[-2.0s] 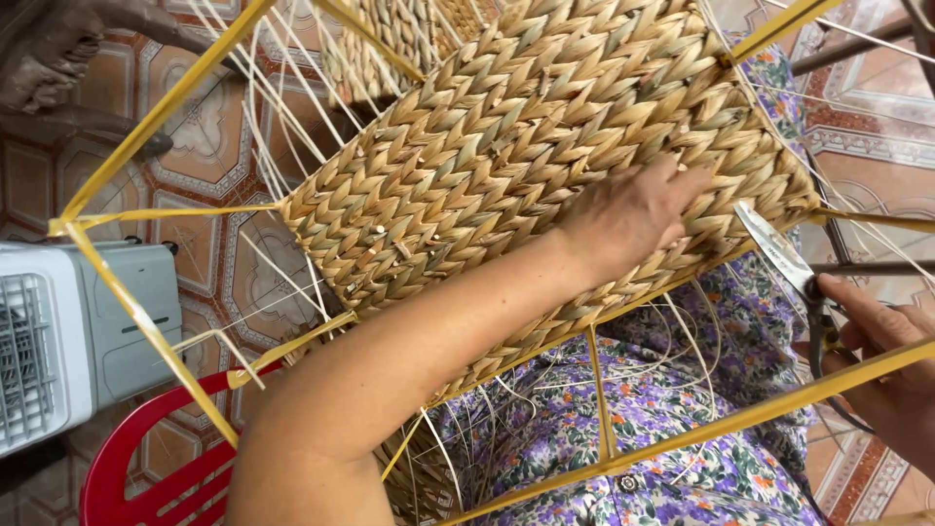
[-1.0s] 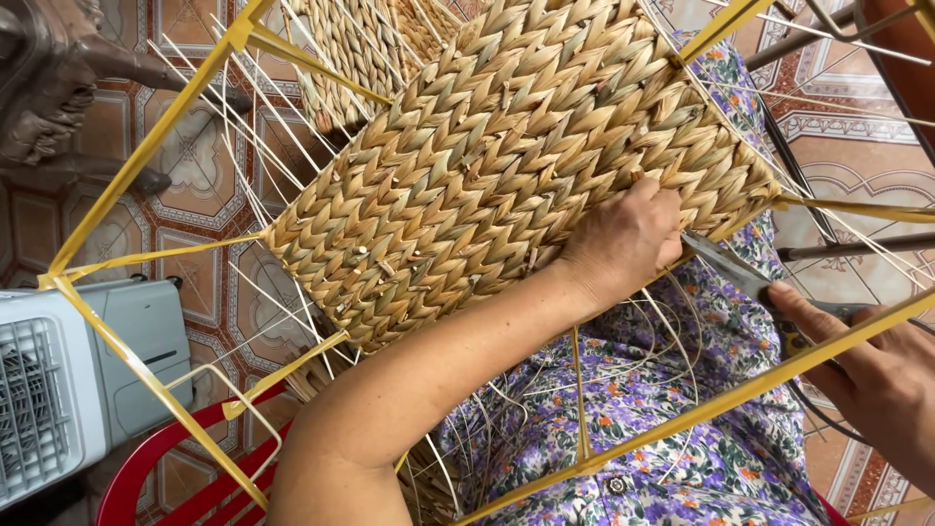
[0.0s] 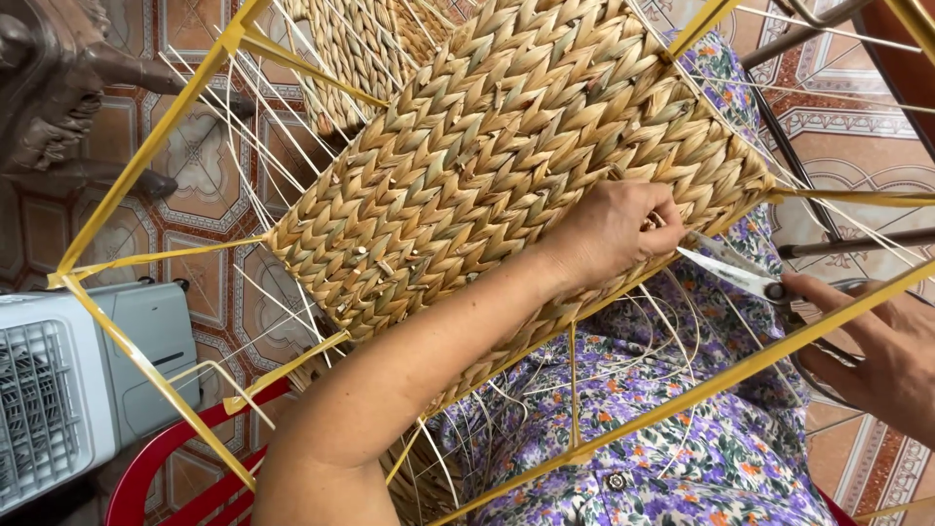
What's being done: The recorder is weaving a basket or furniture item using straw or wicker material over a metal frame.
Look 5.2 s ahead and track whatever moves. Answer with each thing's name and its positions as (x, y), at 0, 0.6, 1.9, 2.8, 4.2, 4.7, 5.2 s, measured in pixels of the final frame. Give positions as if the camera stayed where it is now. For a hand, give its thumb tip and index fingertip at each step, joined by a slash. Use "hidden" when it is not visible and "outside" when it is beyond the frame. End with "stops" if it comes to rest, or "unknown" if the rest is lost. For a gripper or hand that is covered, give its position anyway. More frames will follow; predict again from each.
yellow metal basket frame with woven straw base: (519, 197) (516, 193) (506, 183) (516, 184) (518, 188) (367, 278) (445, 224)
metal scissors: (774, 292) (767, 279) (647, 272) (704, 291) (715, 306) (671, 309) (626, 311)
left hand: (679, 230)/(662, 229) (688, 220)/(672, 216) (538, 232)/(537, 227) (526, 245)/(534, 233) (604, 257)/(585, 242) (178, 415)/(157, 406) (379, 419)/(377, 405)
right hand: (798, 348)/(787, 279) (787, 331)/(783, 275) (689, 321)/(656, 254) (738, 336)/(713, 276) (764, 346)/(731, 289) unknown

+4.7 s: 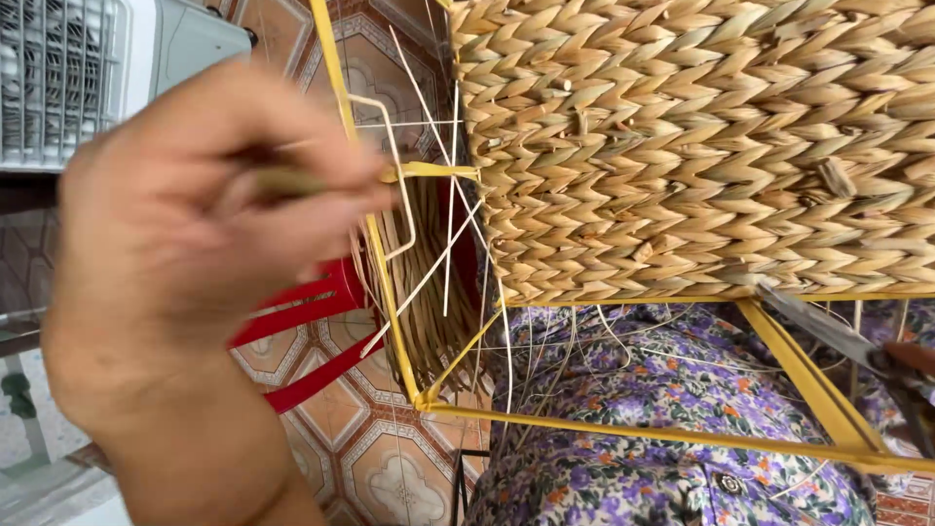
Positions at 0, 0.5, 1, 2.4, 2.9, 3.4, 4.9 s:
yellow metal basket frame with woven straw base: (716, 139) (674, 132) (687, 138) outside outside (744, 49) (715, 125)
metal scissors: (781, 341) (739, 321) (700, 332) hidden hidden hidden (809, 158)
left hand: (363, 193)/(349, 168) (477, 303)/(481, 288) (577, 303)/(572, 282) (342, 253)/(266, 136) (235, 267)/(109, 201) (333, 168)/(302, 66) (693, 35)/(696, 37)

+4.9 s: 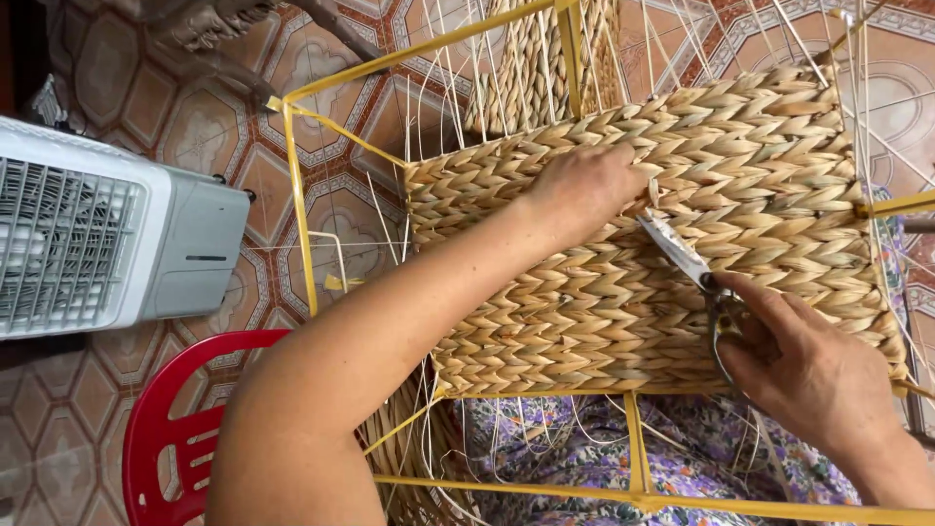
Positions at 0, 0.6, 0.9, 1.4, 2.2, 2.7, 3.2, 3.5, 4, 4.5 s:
yellow metal basket frame with woven straw base: (643, 248) (642, 249) (641, 250) (648, 243) (646, 240) (637, 230) (614, 237) (617, 236) (608, 241) (605, 240)
metal scissors: (709, 282) (685, 264) (680, 265) (671, 260) (707, 283) (733, 273) (749, 270) (750, 256) (570, 233) (563, 234)
left hand: (612, 188)/(614, 190) (608, 188)/(610, 180) (607, 188)/(605, 180) (609, 191)/(611, 182) (589, 101)/(601, 103) (310, 208)/(314, 200) (485, 212)/(487, 204) (494, 213)/(485, 211) (480, 213)/(470, 210) (486, 199)/(474, 202)
right hand: (723, 354)/(727, 278) (699, 329)/(698, 256) (693, 330)/(692, 258) (690, 326)/(688, 253) (721, 345)/(722, 276) (747, 334)/(747, 283) (768, 328)/(761, 273) (775, 319)/(756, 263) (610, 280)/(573, 222) (609, 280)/(569, 225)

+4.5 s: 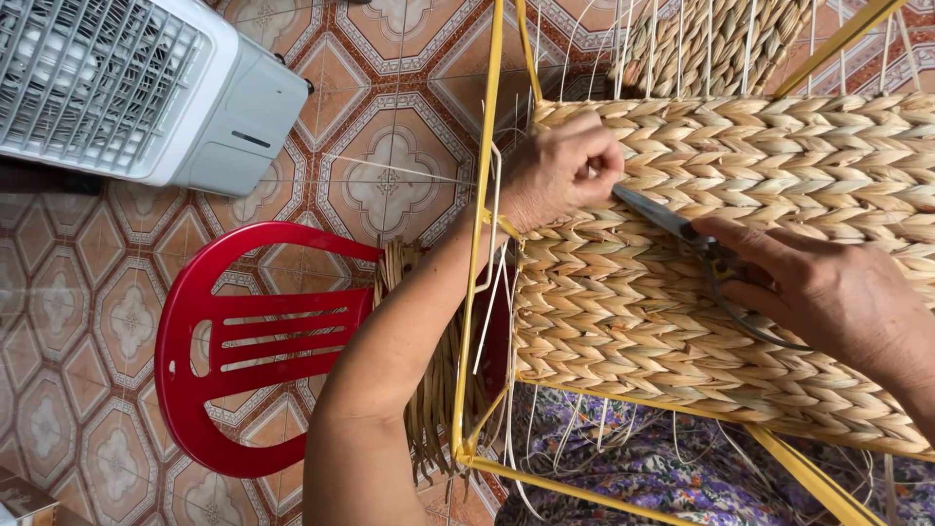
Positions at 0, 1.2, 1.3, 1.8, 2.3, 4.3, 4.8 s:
yellow metal basket frame with woven straw base: (752, 256) (749, 248) (746, 249) (736, 253) (740, 251) (791, 248) (786, 258)
metal scissors: (692, 234) (730, 303) (716, 303) (658, 311) (642, 309) hidden hidden
left hand: (617, 172)/(605, 172) (536, 186)/(536, 174) (525, 238)/(519, 232) (553, 277)/(546, 271) (550, 277)/(546, 271) (543, 233)/(532, 199) (538, 233)/(534, 206)
right hand: (731, 298)/(705, 227) (761, 364)/(739, 293) (755, 364)/(724, 294) (703, 369)/(656, 303) (681, 362)/(643, 298) unknown

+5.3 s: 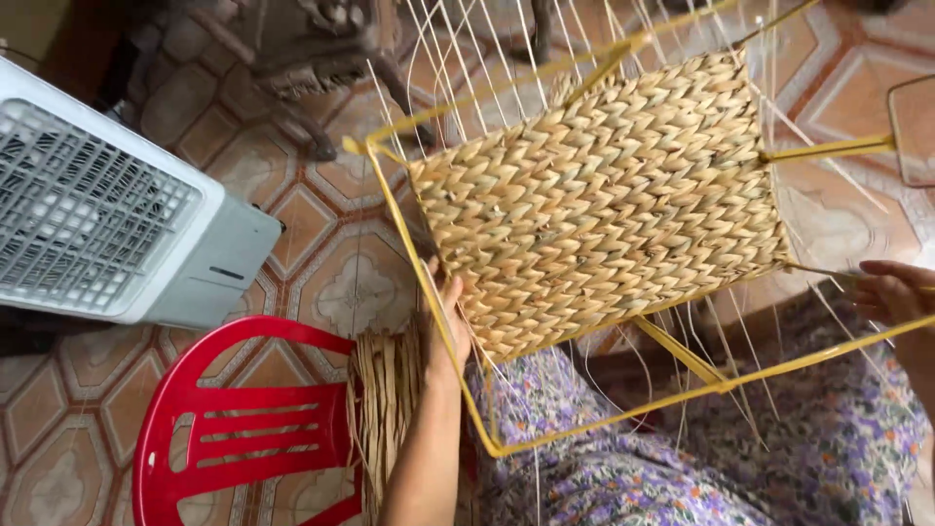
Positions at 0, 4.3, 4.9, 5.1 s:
yellow metal basket frame with woven straw base: (602, 212) (625, 257) (615, 272) (616, 272)
left hand: (457, 281)/(435, 258) (529, 290)/(520, 238) (447, 283)/(455, 264) (458, 289)/(472, 273)

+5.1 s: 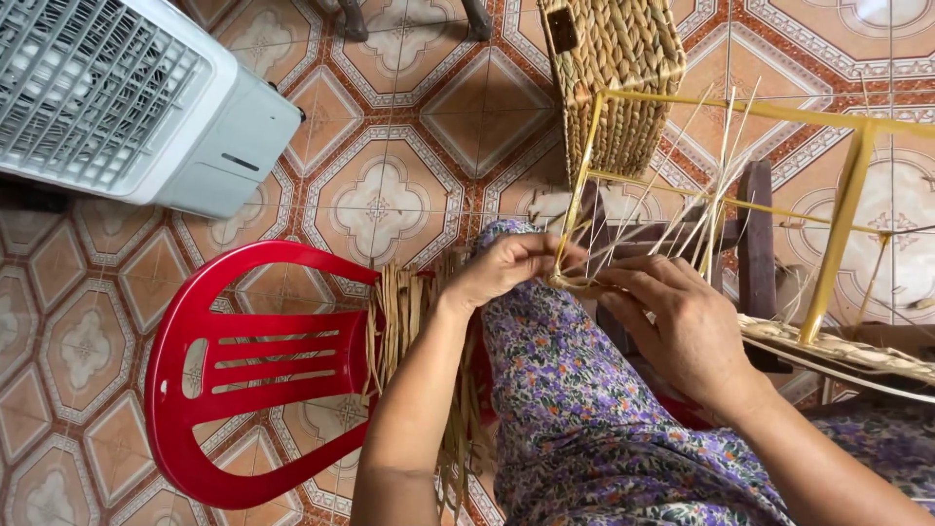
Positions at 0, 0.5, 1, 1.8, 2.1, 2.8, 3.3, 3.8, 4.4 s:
yellow metal basket frame with woven straw base: (796, 310) (805, 309) (806, 321) (804, 313) (807, 322) (801, 320) (805, 324) (806, 332) (817, 330)
left hand: (556, 263)/(578, 250) (549, 223)/(546, 212) (585, 256)/(577, 253) (589, 247)/(590, 226) (581, 237)/(585, 232) (580, 298)/(586, 289) (589, 288)/(587, 280) (585, 271)/(584, 253) (594, 271)/(599, 242)
right hand: (608, 298)/(604, 275) (595, 279)/(601, 268) (602, 266)/(605, 266) (607, 245)/(603, 257) (608, 240)/(605, 241) (600, 279)/(608, 276) (613, 257)/(612, 260) (613, 239)/(614, 234) (634, 271)/(644, 262)

